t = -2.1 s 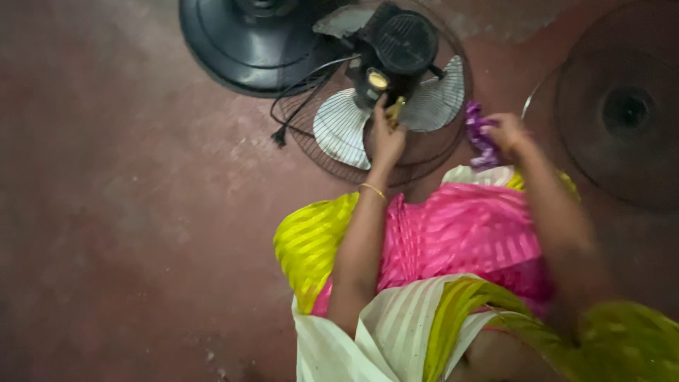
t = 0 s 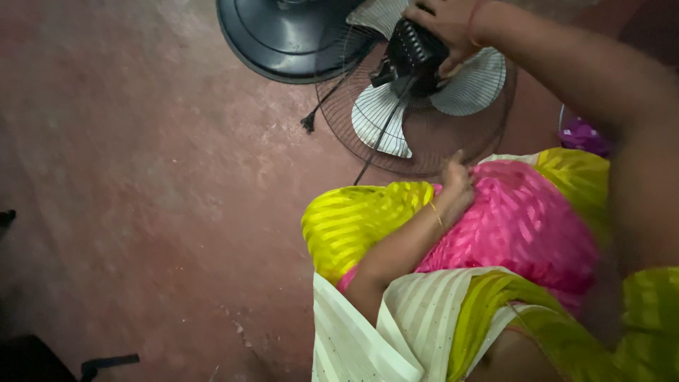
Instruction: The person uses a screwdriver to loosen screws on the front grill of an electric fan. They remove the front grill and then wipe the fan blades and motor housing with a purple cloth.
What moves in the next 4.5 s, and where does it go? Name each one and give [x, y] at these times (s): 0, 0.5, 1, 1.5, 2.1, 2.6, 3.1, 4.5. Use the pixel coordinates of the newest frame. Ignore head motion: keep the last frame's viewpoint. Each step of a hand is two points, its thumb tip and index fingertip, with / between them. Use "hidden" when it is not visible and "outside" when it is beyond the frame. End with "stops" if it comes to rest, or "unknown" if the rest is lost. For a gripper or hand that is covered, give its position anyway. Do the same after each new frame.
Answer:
black fan head with blades and rear grill: [414, 72] [422, 67] [426, 59] [441, 63] [446, 66] [447, 67] [447, 67] [456, 68]
yellow screwdriver: hidden [350, 86] [335, 107] [387, 155] [436, 155] [464, 131] [377, 96] [386, 89]
left hand: [463, 152]/[464, 152] [370, 85]/[363, 77] [346, 107]/[338, 108] [402, 146]/[400, 147] [449, 151]/[450, 152] [471, 133]/[469, 128] [389, 101]/[381, 86] [400, 89]/[396, 79]
right hand: [443, 74]/[403, 9] [448, 70]/[440, 19] [458, 62]/[435, 22] [466, 57]/[439, 38] [501, 55]/[441, 46] [506, 108]/[513, 104] [586, 71]/[582, 58] [452, 102]/[467, 102]

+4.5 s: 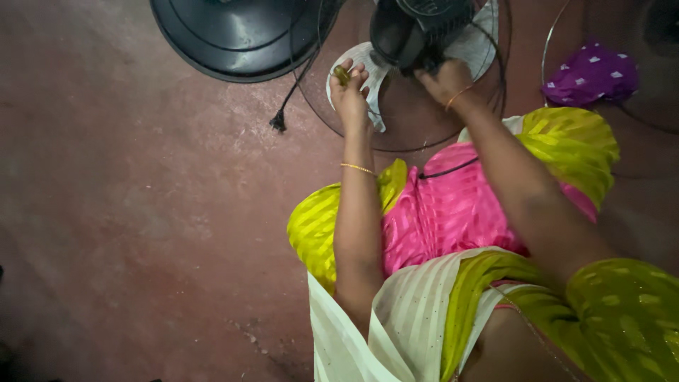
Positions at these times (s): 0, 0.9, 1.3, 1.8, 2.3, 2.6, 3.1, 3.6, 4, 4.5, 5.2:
black fan head with blades and rear grill: [408, 40] [417, 53] [417, 53] [417, 53] [417, 53] [417, 53] [417, 53] [417, 53] [414, 56] [415, 57] [423, 50]
yellow screwdriver: [342, 74] [353, 76] [430, 89] [496, 78] [497, 96] [475, 105] [483, 97] stops
left hand: [356, 72]/[350, 61] [367, 74]/[362, 65] [433, 96]/[431, 73] [420, 117]/[416, 87] [422, 117]/[413, 107] [427, 120]/[415, 111] [431, 126]/[426, 112] [448, 132]/[450, 111] [436, 126]/[445, 113] [444, 124]/[438, 115] [445, 123]/[446, 111]
right hand: [417, 74]/[434, 71] [421, 119]/[447, 65] [434, 109]/[442, 84] [490, 81]/[503, 70] [489, 93]/[500, 85] [470, 105]/[478, 97] [488, 85]/[495, 86] [479, 88]/[489, 87] [484, 85]/[491, 84] [480, 89]/[487, 88] [476, 96]/[481, 90]

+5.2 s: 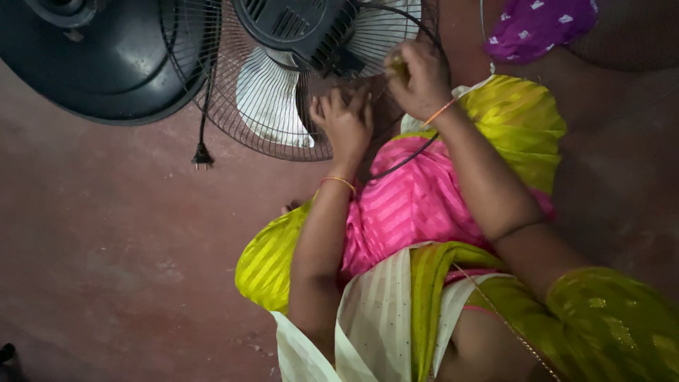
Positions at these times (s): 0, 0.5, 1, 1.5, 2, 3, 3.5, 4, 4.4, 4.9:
black fan head with blades and rear grill: [303, 45] [302, 48] [301, 52] [297, 57] [291, 57] [291, 57] [291, 53] stops
yellow screwdriver: [398, 67] [382, 90] [377, 96] [376, 94] [379, 86] [390, 65] [396, 63] [397, 77] [402, 88] [408, 86]
left hand: [367, 102]/[364, 88] [354, 95]/[349, 87] [352, 93]/[349, 87] [363, 93]/[349, 86] [362, 95]/[352, 89] [360, 100]/[356, 86] [360, 98]/[355, 85] [357, 100]/[358, 85] [361, 100]/[361, 86] [367, 99]/[356, 89]
right hand: [391, 69]/[393, 61] [383, 93]/[379, 89] [378, 97]/[376, 87] [375, 94]/[382, 85] [371, 89]/[379, 84] [400, 33]/[391, 52] [390, 45]/[400, 46] [411, 47]/[415, 45] [424, 74]/[424, 71] [423, 79]/[421, 79]

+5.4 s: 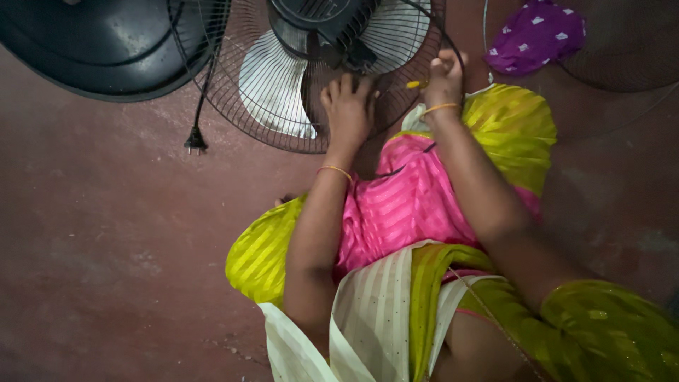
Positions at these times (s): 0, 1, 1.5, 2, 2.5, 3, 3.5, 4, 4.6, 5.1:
yellow screwdriver: [420, 84] [408, 129] [410, 121] [409, 65] [408, 65] [409, 65] [409, 63] [410, 60] [419, 57] [418, 53]
left hand: [374, 96]/[371, 77] [373, 99]/[371, 82] [373, 102]/[371, 82] [374, 98]/[371, 83] [371, 99]/[371, 81] [370, 99]/[376, 79] [373, 98]/[382, 77] stops
right hand: [432, 63]/[439, 56] [397, 88]/[391, 85] [409, 78]/[403, 71] [416, 47]/[417, 33] [412, 42]/[418, 32] [415, 39]/[418, 33] [413, 36]/[416, 27] [420, 29]/[423, 17] [428, 26]/[428, 24] [427, 19]/[426, 15]

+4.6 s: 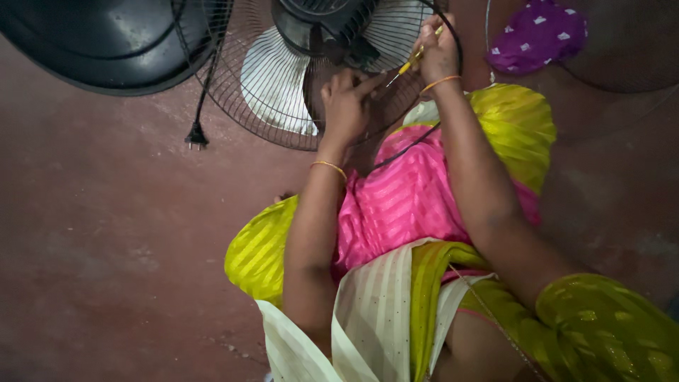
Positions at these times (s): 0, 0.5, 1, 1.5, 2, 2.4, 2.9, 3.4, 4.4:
yellow screwdriver: [415, 57] [414, 53] [426, 57] [416, 57] [428, 73] [465, 56] [394, 54] [385, 62] [396, 43]
left hand: [369, 96]/[383, 77] [367, 97]/[380, 80] [356, 93]/[366, 78] [323, 85]/[324, 75] [324, 93]/[325, 80] [319, 123]/[319, 102] [315, 124]/[309, 101] [314, 119]/[310, 95] [320, 119]/[310, 96]
right hand: [424, 26]/[424, 25] [423, 18]/[422, 16] [421, 17]/[423, 13] [418, 16]/[425, 7] [416, 34]/[402, 33] [479, 25]/[471, 2] [393, 51]/[397, 35] [382, 56]/[385, 41] [398, 33]/[402, 19]

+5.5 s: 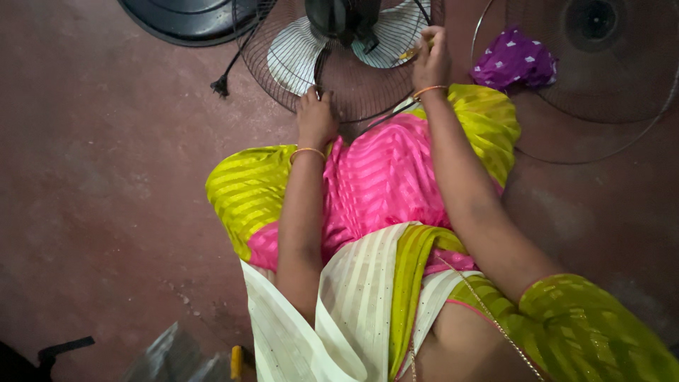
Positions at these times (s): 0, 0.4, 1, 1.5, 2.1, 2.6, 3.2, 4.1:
left hand: [338, 113]/[330, 92] [339, 113]/[331, 91] [340, 114]/[331, 91] [339, 114]/[330, 92] [341, 115]/[331, 92] [340, 115]/[330, 93] [340, 115]/[329, 92] [380, 98]/[374, 72]

